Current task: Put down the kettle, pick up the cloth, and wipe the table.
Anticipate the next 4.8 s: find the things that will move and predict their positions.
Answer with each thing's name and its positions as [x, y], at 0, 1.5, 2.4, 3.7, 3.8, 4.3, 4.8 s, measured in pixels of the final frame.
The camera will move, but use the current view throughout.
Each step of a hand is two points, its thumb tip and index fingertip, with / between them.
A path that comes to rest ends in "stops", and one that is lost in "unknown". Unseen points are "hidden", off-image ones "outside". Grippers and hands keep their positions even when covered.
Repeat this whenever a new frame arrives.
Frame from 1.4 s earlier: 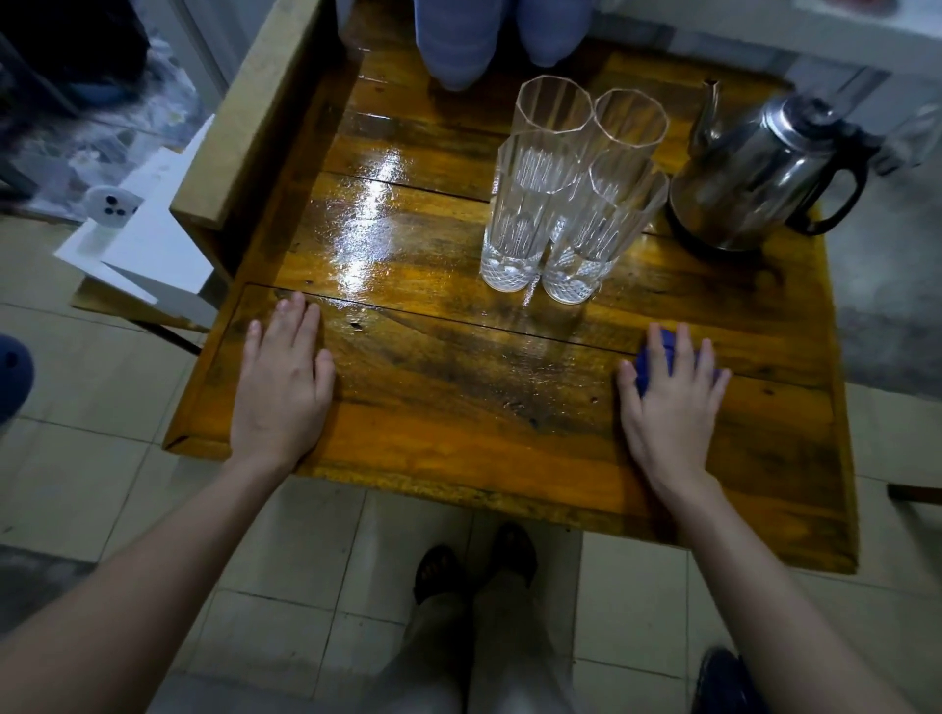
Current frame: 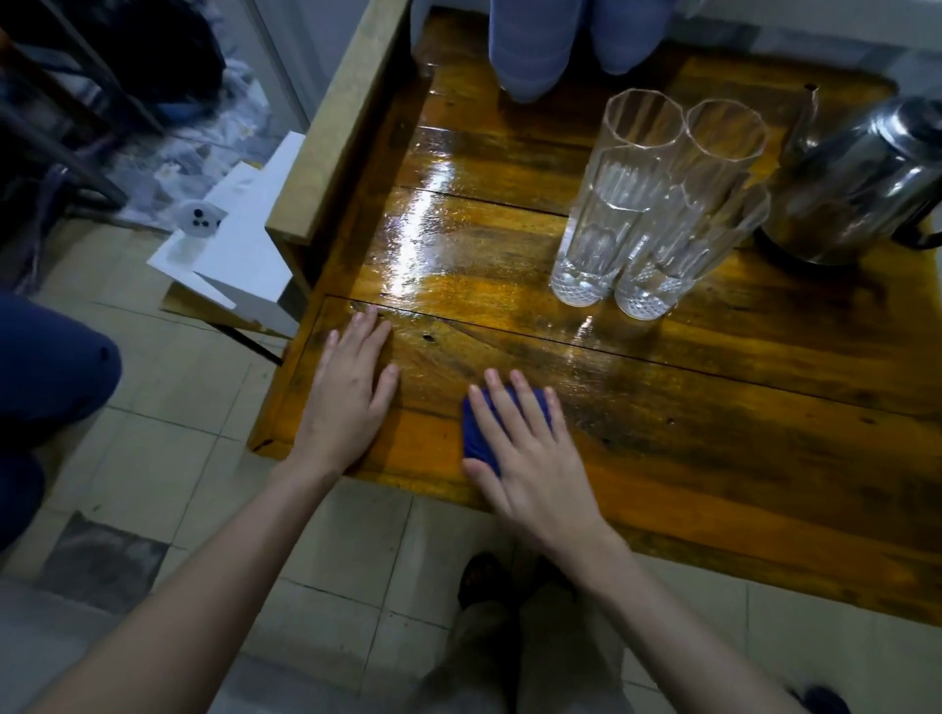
blue cloth: [500, 427] [359, 325] [441, 399] [688, 469] [795, 435] [572, 435] [881, 433]
left hand: [393, 361]/[384, 317] [322, 356]/[311, 314] [332, 354]/[318, 318] [482, 382]/[464, 332] [480, 383]/[463, 334] [481, 382]/[465, 334] [590, 414]/[584, 366]
right hand: [460, 457]/[480, 390] [337, 347]/[354, 290] [409, 432]/[419, 355] [668, 483]/[687, 409] [749, 441]/[783, 386] [534, 463]/[545, 397] [831, 423]/[871, 388]

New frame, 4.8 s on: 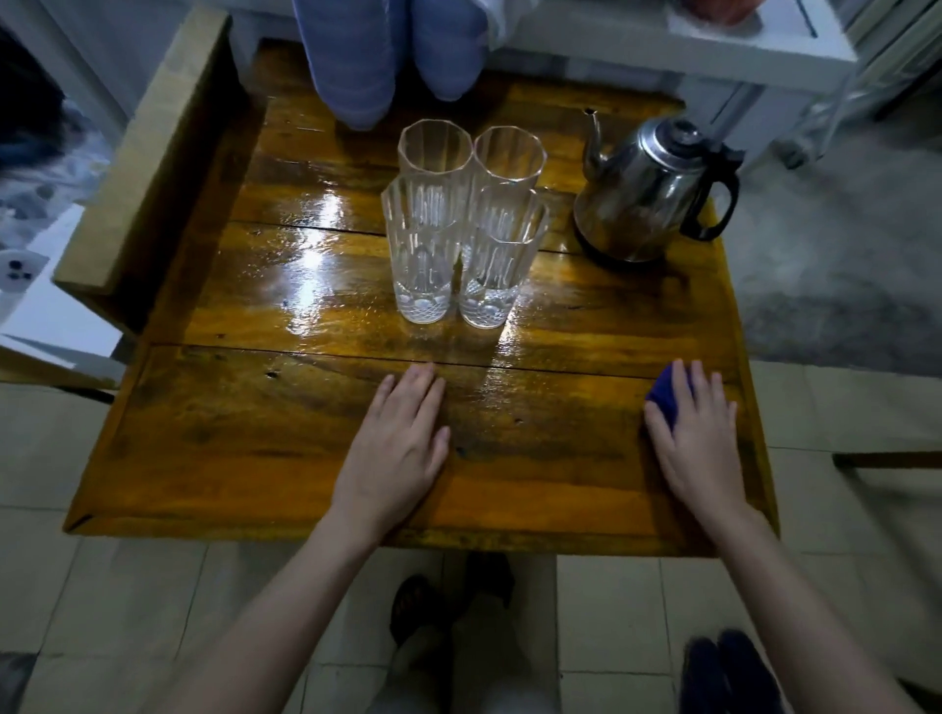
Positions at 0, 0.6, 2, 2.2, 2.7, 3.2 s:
blue cloth: [681, 403] [542, 465] [592, 390] [509, 445] [688, 444] [742, 491]
left hand: [440, 427]/[433, 381] [441, 428]/[434, 379] [440, 429]/[435, 378] [440, 429]/[435, 379] [441, 429]/[434, 380] [363, 275]/[359, 265]
right hand: [650, 400]/[680, 363] [504, 493]/[515, 429] [543, 383]/[572, 341] [471, 469]/[478, 408] [645, 453]/[666, 395] [691, 276]/[670, 265]

